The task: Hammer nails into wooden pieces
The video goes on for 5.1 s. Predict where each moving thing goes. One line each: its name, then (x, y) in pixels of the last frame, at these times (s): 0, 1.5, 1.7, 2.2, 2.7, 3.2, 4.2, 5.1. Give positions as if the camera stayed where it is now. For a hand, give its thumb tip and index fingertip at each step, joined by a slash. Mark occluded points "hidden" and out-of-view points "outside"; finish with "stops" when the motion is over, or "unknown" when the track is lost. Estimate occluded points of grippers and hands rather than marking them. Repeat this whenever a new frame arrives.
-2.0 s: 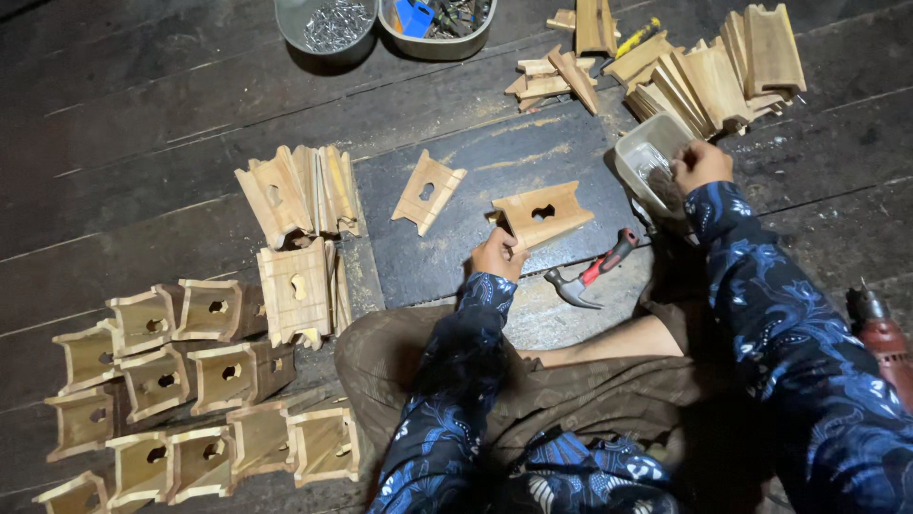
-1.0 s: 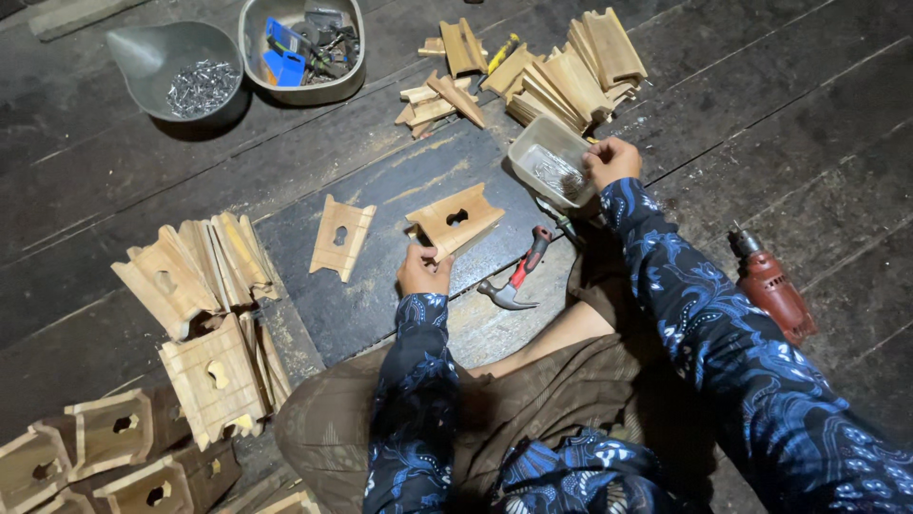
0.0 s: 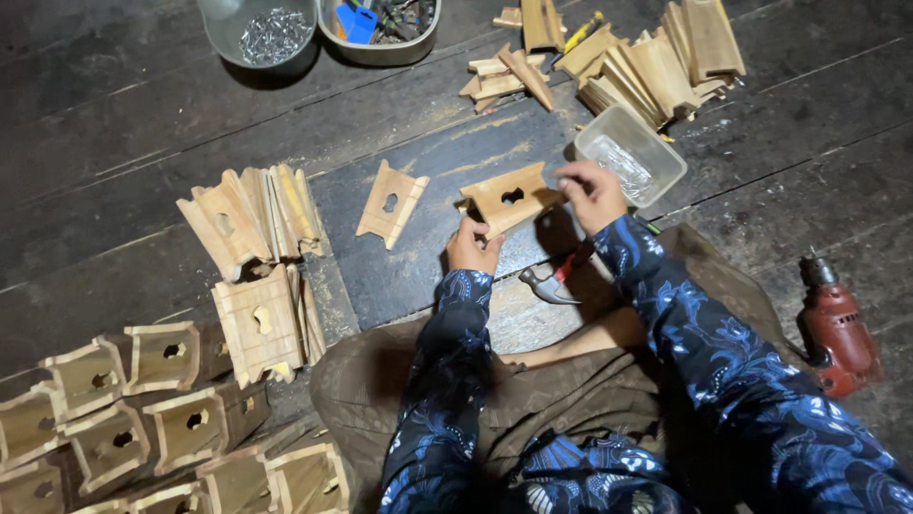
claw hammer with red and black handle: (562, 271) (562, 271) (562, 271) (562, 271) (562, 271) (563, 286) (535, 235) (564, 210)
left hand: (501, 238)/(484, 231) (501, 236)/(486, 231) (501, 235)/(485, 230) (498, 238)/(485, 232) (500, 235)/(484, 230) (508, 224)/(503, 222) (497, 229)/(495, 227) (505, 237)/(486, 237)
right hand: (563, 180)/(558, 172) (507, 220)/(504, 214) (506, 222)/(503, 215) (507, 223)/(505, 226) (549, 242)/(540, 219) (577, 286)/(575, 276) (539, 255)/(536, 230) (556, 244)/(567, 212)

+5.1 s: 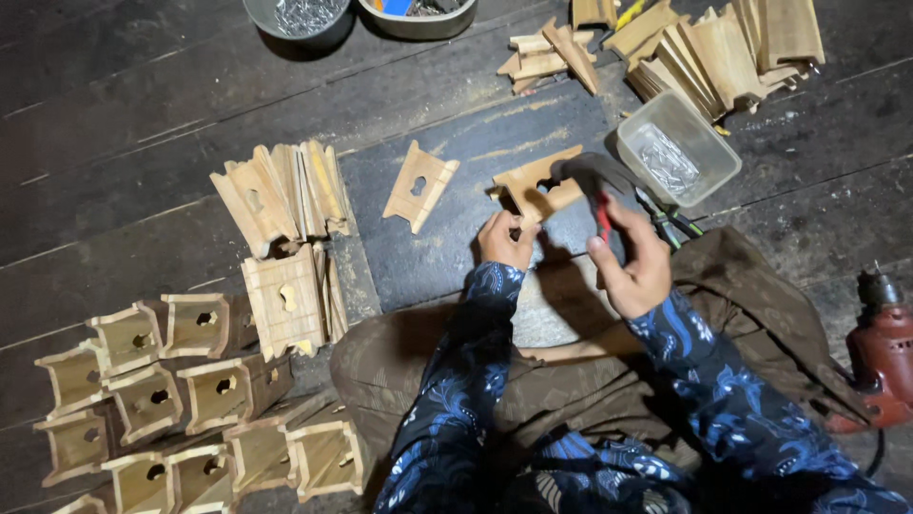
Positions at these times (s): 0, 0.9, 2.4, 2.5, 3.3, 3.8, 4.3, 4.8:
claw hammer with red and black handle: (602, 208) (579, 231) (602, 235) (620, 248) (579, 290) stops
left hand: (535, 227)/(516, 226) (527, 225)/(516, 225) (530, 223)/(517, 221) (529, 224)/(519, 216) (543, 229)/(534, 200) (540, 240)/(533, 209) stops
right hand: (590, 242)/(605, 208) (577, 250)/(586, 223) (595, 266)/(605, 237) (612, 275)/(622, 242) (683, 165)/(693, 157) (681, 167)/(679, 157) (676, 156)/(672, 145) (567, 201)/(570, 197)

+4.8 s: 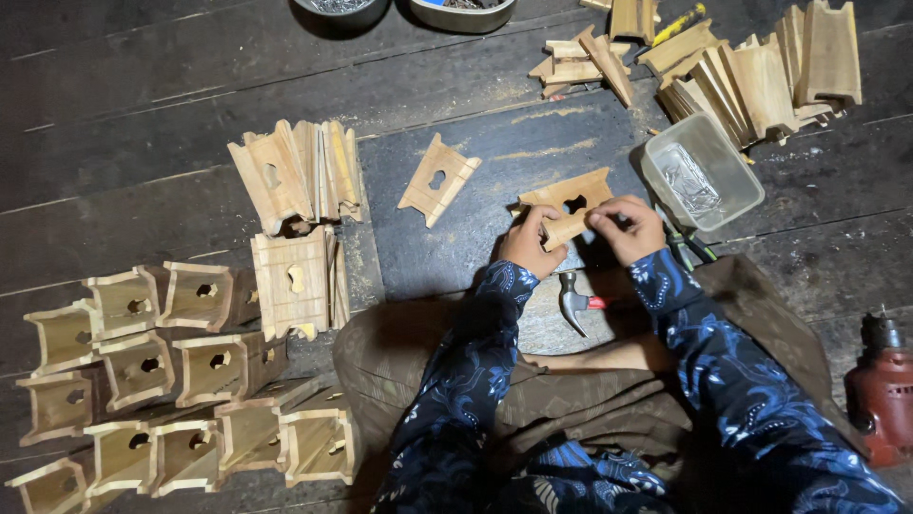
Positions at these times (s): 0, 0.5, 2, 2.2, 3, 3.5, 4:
claw hammer with red and black handle: (591, 303) (591, 303) (591, 303) (591, 303) (589, 306) (660, 239) (639, 244)
left hand: (564, 250)/(555, 219) (564, 250)/(555, 218) (564, 251)/(557, 217) (565, 250)/(557, 216) (568, 254)/(567, 196) (561, 250)/(567, 205) (561, 247)/(568, 203)
right hand: (590, 214)/(593, 210) (595, 219)/(594, 219) (592, 224)/(592, 223) (595, 229)/(593, 225) (600, 318)/(594, 295) (646, 266)/(655, 223) (621, 273)/(630, 243)

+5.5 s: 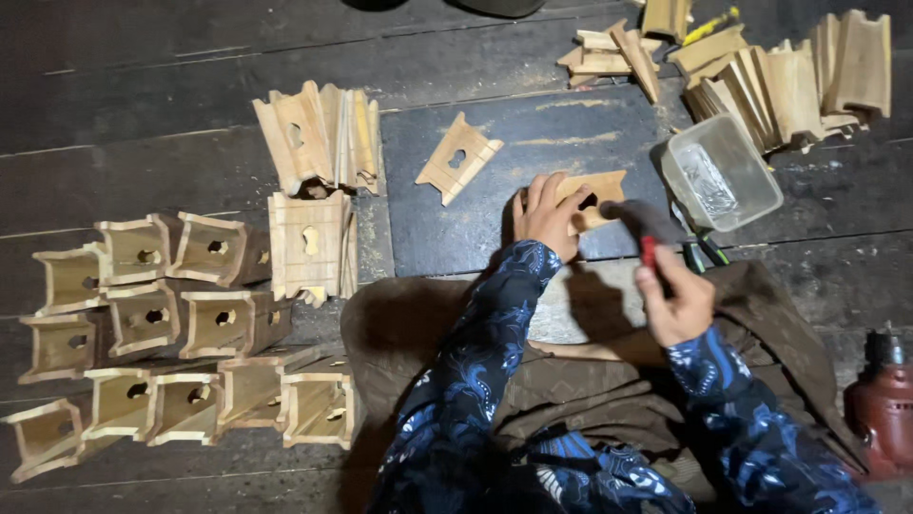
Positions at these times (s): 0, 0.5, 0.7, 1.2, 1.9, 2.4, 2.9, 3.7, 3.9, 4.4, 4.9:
claw hammer with red and black handle: (648, 246) (651, 229) (634, 247) (651, 232) (659, 231) (646, 246) (629, 236) (677, 258) (682, 264) (658, 308) (658, 308)
partly assembled wooden box: (586, 200) (584, 196) (587, 197) (581, 187) (581, 194) (590, 194) (582, 205) (626, 199) (639, 212) (582, 236) (569, 210)
left hand: (575, 231)/(585, 187) (574, 236)/(582, 191) (573, 233)/(582, 191) (573, 229)/(581, 191) (573, 233)/(580, 189) (572, 229)/(577, 186) (570, 230)/(568, 178) (610, 224)/(620, 208) (624, 250)/(623, 209) (538, 179)/(524, 172) (473, 161)/(451, 153)
right hand: (644, 266)/(651, 244) (640, 261)/(647, 240) (631, 276)/(633, 265) (640, 269)/(645, 254) (634, 260)/(646, 236) (631, 262)/(641, 239) (621, 248)/(632, 227) (674, 278)/(690, 255) (676, 249)/(717, 217) (599, 263)/(610, 207) (602, 237)/(649, 188)

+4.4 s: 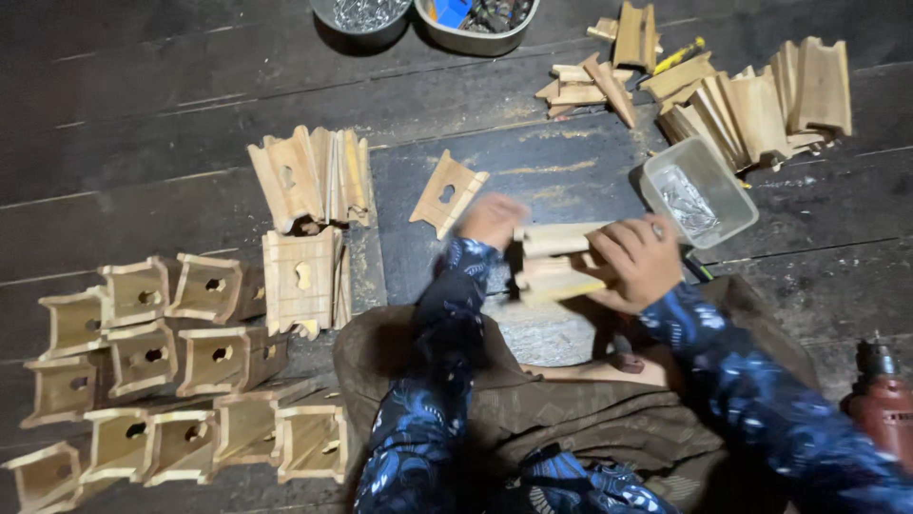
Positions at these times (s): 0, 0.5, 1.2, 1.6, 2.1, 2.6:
partly assembled wooden box: (565, 263) (555, 236) (554, 243) (562, 246) (558, 242) (553, 243)
flat wooden panel with cutout: (447, 194) (460, 193) (575, 234) (577, 235) (563, 234) (557, 240)
left hand: (524, 208)/(511, 201) (463, 191)/(442, 184) (513, 231)/(483, 202) (559, 269)/(571, 212) (552, 268)/(569, 220) (560, 261)/(561, 242)
right hand: (583, 288)/(591, 234) (588, 262)/(631, 212) (569, 275)/(579, 218) (675, 189)/(685, 169) (687, 203)/(693, 198) (715, 193)/(718, 183)

